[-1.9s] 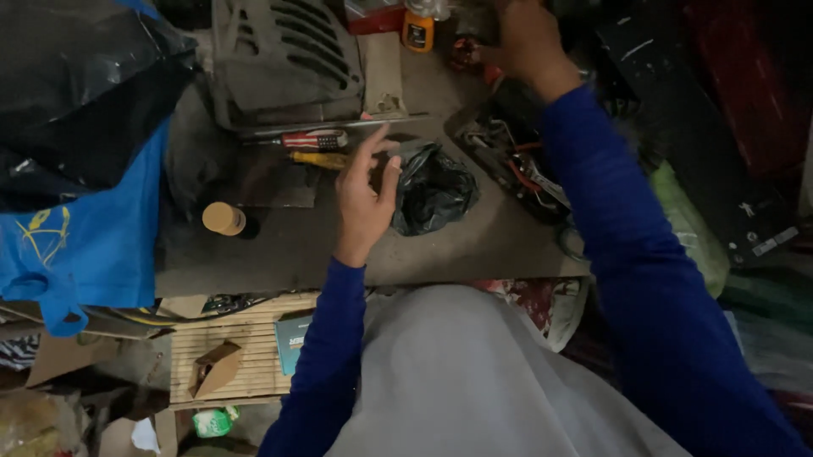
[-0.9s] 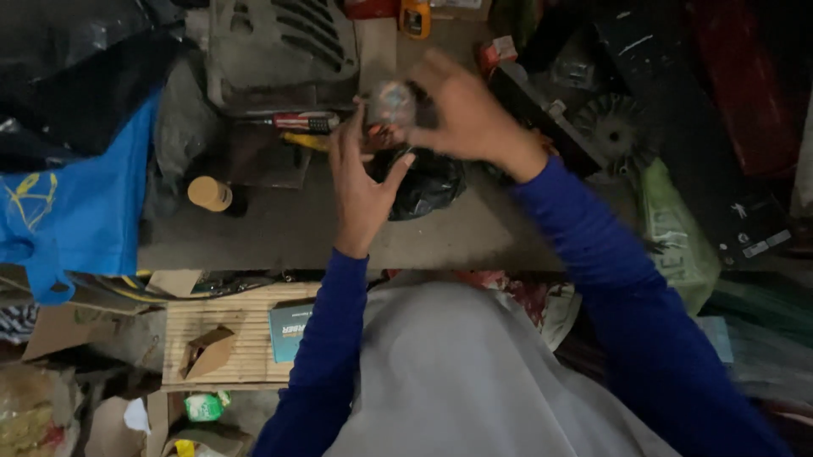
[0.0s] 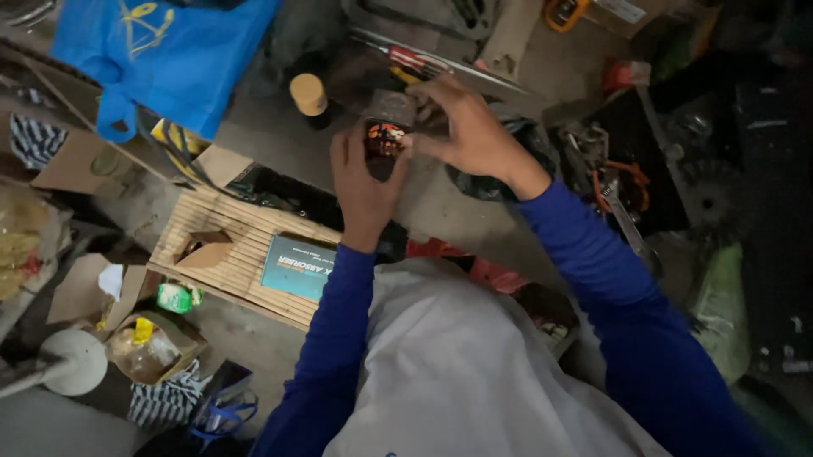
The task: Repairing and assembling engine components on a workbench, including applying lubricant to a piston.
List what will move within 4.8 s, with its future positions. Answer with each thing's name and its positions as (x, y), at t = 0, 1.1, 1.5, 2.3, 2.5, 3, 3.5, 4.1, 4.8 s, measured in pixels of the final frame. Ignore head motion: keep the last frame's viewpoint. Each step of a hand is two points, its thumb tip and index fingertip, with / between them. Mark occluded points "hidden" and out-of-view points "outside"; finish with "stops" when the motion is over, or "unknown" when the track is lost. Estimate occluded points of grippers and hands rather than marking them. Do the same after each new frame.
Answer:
small patterned tin box: (387, 127) (221, 124) (228, 84) stops
black metal toolbox: (616, 171) (616, 171) (616, 171) (576, 185) (585, 186) (572, 184) (529, 175) (528, 178) (535, 175)
silver adjustable wrench: (622, 216) (622, 216) (622, 216) (622, 216) (622, 216) (622, 216) (551, 173) (525, 169) (524, 158)
blue and black utility knife: hidden hidden hidden hidden hidden hidden (535, 186) (535, 186) (590, 194)
left hand: (407, 152)/(363, 119) (249, 138)/(202, 123) (247, 182)/(222, 166) (507, 203)/(514, 192) (544, 183)/(568, 169) (527, 175)/(547, 155) (469, 189)/(474, 180) (490, 169)/(498, 153) (492, 163)/(500, 147)
right hand: (406, 145)/(411, 89) (311, 144)/(309, 119) (410, 133)/(409, 121) (587, 239)/(601, 233) (615, 242)/(617, 242) (628, 231)/(619, 229) (591, 190)/(582, 189) (577, 183)/(572, 174) (630, 215)/(621, 216)

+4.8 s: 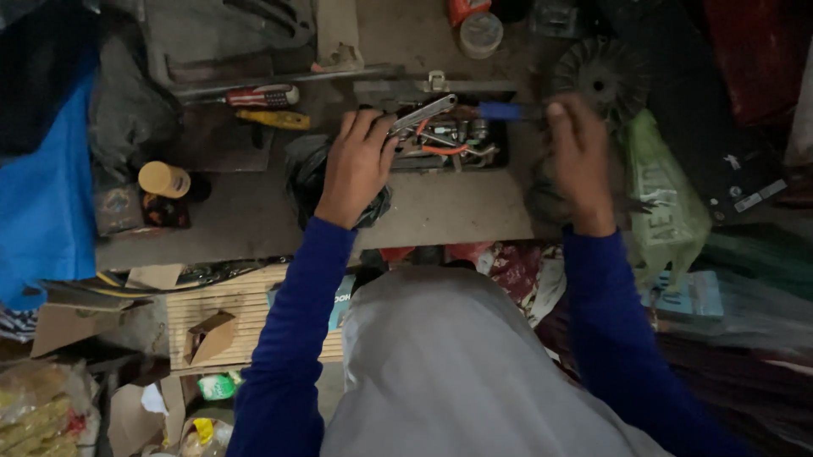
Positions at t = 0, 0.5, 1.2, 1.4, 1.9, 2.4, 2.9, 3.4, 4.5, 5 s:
blue and black utility knife: (502, 112) (479, 140) (399, 115) (388, 116) (382, 118) (400, 135) (391, 122) (365, 115) (361, 134) (367, 134)
L-shaped metal socket wrench: hidden hidden hidden (421, 162) (440, 157) (481, 140) (543, 133) (512, 118) (491, 121) (491, 121)
left hand: (394, 138)/(391, 119) (425, 153)/(423, 124) (380, 135)/(380, 101) (370, 137)/(364, 104) (370, 139)/(364, 109) (384, 157)/(388, 128) (385, 140)/(383, 111) (351, 129)/(358, 112) (342, 148)/(346, 132) (347, 150)/(349, 132)
right hand: (548, 112)/(543, 115) (520, 125)/(512, 134) (456, 172)/(462, 151) (447, 181)/(438, 163) (481, 119)/(478, 133) (548, 119)/(528, 130) (607, 130)/(584, 146) (534, 138)/(537, 136) (428, 165)/(441, 160) (442, 158)/(455, 135)

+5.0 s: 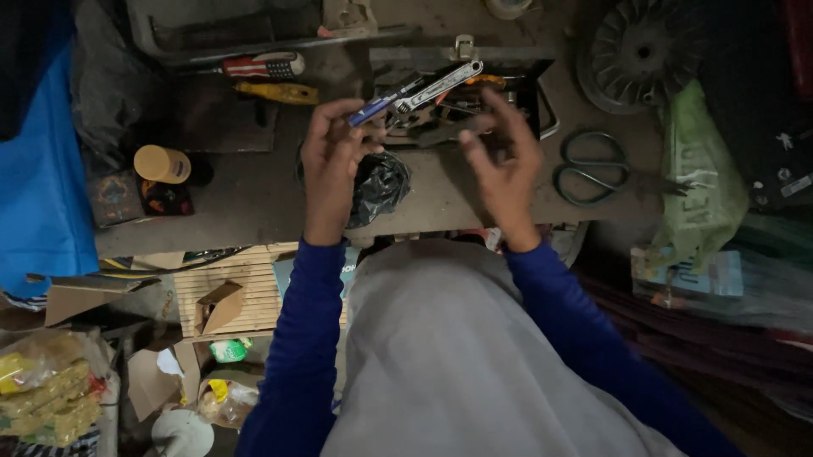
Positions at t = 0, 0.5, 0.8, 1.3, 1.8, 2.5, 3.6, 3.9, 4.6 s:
silver adjustable wrench: (440, 86) (440, 86) (440, 86) (419, 87) (426, 118) (505, 102) (429, 124) (422, 120) (438, 138)
blue and black utility knife: (379, 107) (423, 112) (424, 111) (367, 110) (357, 113) (350, 110) (377, 107) (396, 114) (399, 110)
small orange screwdriver: (486, 80) (486, 80) (486, 80) (486, 80) (486, 80) (486, 80) (486, 80) (486, 80) (447, 75)
left hand: (357, 127)/(359, 105) (396, 133)/(400, 106) (394, 135)/(398, 113) (337, 128)/(345, 114) (343, 134)/(347, 118) (341, 135)/(342, 115) (345, 130)/(347, 120) (377, 136)/(378, 126) (406, 145)/(392, 110)
right hand: (464, 137)/(479, 110) (487, 145)/(516, 130) (635, 136)/(623, 110) (444, 115)/(433, 74) (458, 131)/(455, 109) (549, 115)/(552, 111) (472, 129)/(472, 129) (452, 120)/(465, 107) (474, 96)/(482, 80)

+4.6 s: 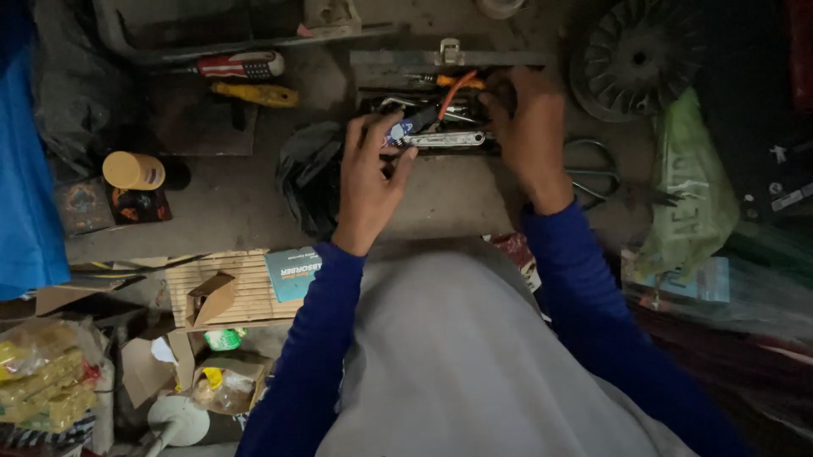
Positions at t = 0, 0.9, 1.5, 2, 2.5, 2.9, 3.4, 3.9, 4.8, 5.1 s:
blue and black utility knife: (409, 127) (417, 139) (409, 159) (398, 184) (398, 184) (398, 184) (428, 151) (423, 157) (444, 156) (420, 159)
small orange screwdriver: (460, 81) (541, 103) (539, 132) (473, 175) (482, 143) (489, 112) (473, 110) (473, 121) (475, 141) (475, 141)
orange-handled pliers: (453, 98) (453, 98) (453, 98) (453, 98) (453, 98) (453, 98) (453, 98) (453, 98) (479, 88) (486, 85)
left hand: (413, 150)/(399, 113) (411, 140)/(408, 110) (448, 159)/(442, 131) (418, 180)/(415, 172) (411, 174)/(406, 148) (407, 138)/(406, 104) (403, 136)/(410, 106) (419, 157)/(431, 133) (426, 159)/(427, 134) (392, 154)/(386, 133)
right hand: (486, 98)/(495, 82) (576, 117)/(577, 108) (587, 139)/(586, 128) (527, 164)/(519, 152) (513, 157)/(518, 145) (518, 122)/(525, 109) (509, 100)/(511, 82) (494, 99)/(501, 87) (466, 124)/(464, 94) (419, 124)/(409, 99)

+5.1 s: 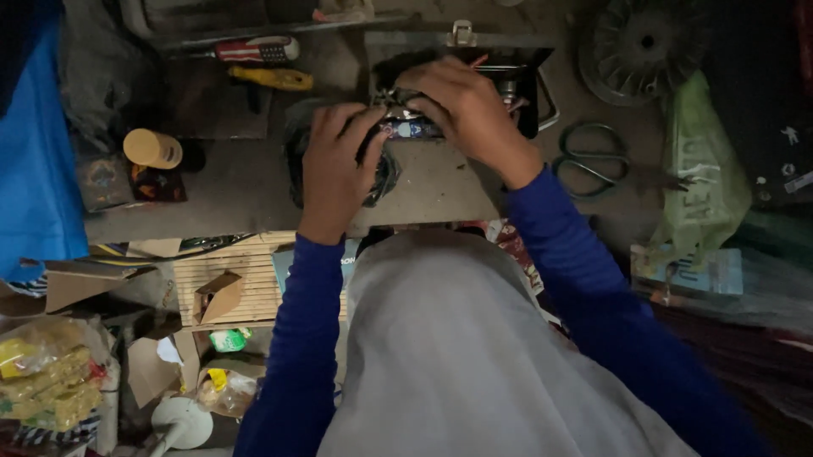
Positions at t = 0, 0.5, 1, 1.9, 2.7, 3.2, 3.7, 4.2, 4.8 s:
black metal toolbox: (455, 90) (455, 90) (444, 90) (445, 92) (448, 93) (450, 98) (337, 171) (293, 176) (293, 159)
crumpled black plastic bag: (324, 152) (324, 152) (324, 152) (324, 152) (324, 152) (277, 195) (178, 203) (241, 164) (481, 100)
L-shaped metal socket wrench: (549, 102) (549, 102) (549, 102) (549, 102) (549, 102) (549, 102) (549, 102) (549, 102) (561, 72)
orange-handled pliers: (475, 63) (463, 79) (455, 78) stops
left hand: (385, 134)/(380, 113) (377, 154)/(365, 130) (380, 165)/(348, 98) (415, 131)/(404, 96) (406, 166)/(348, 113) (280, 218)/(262, 193) (195, 246)/(168, 233) (228, 227)/(208, 206) (459, 143)/(460, 116)
right hand: (411, 105)/(401, 79) (486, 85)/(481, 74) (468, 144)/(507, 39) (490, 129)/(500, 118) (480, 149)/(486, 49) (475, 142)/(452, 65) (373, 204)/(329, 144) (329, 215)/(302, 122) (564, 97)/(583, 92)

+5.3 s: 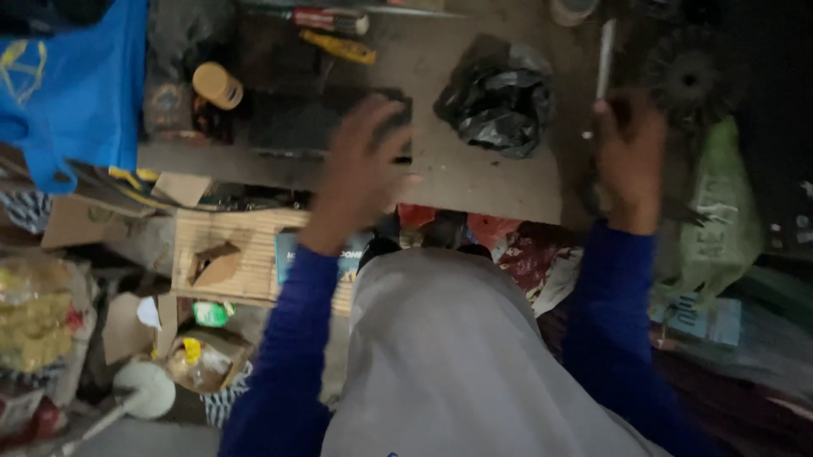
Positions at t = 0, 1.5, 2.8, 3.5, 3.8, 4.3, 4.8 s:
black metal toolbox: (328, 124) (296, 119) (283, 121) stops
L-shaped metal socket wrench: (605, 66) (349, 142) (385, 129) (264, 122) (229, 125) (266, 120) (307, 115)
small orange screwdriver: hidden hidden (318, 131) (318, 131) (321, 130) (327, 129) (422, 128)
left hand: (414, 179)/(409, 130) (278, 137)/(262, 97) (257, 143)/(259, 105) (192, 167)/(191, 169) (204, 170)/(211, 165) (245, 164)/(234, 112) (264, 141)/(270, 114)
right hand: (599, 100)/(604, 99) (389, 153)/(382, 138) (412, 148)/(411, 136) (310, 123)/(306, 111) (261, 129)/(245, 98) (334, 132)/(316, 108) (422, 146)/(427, 131)

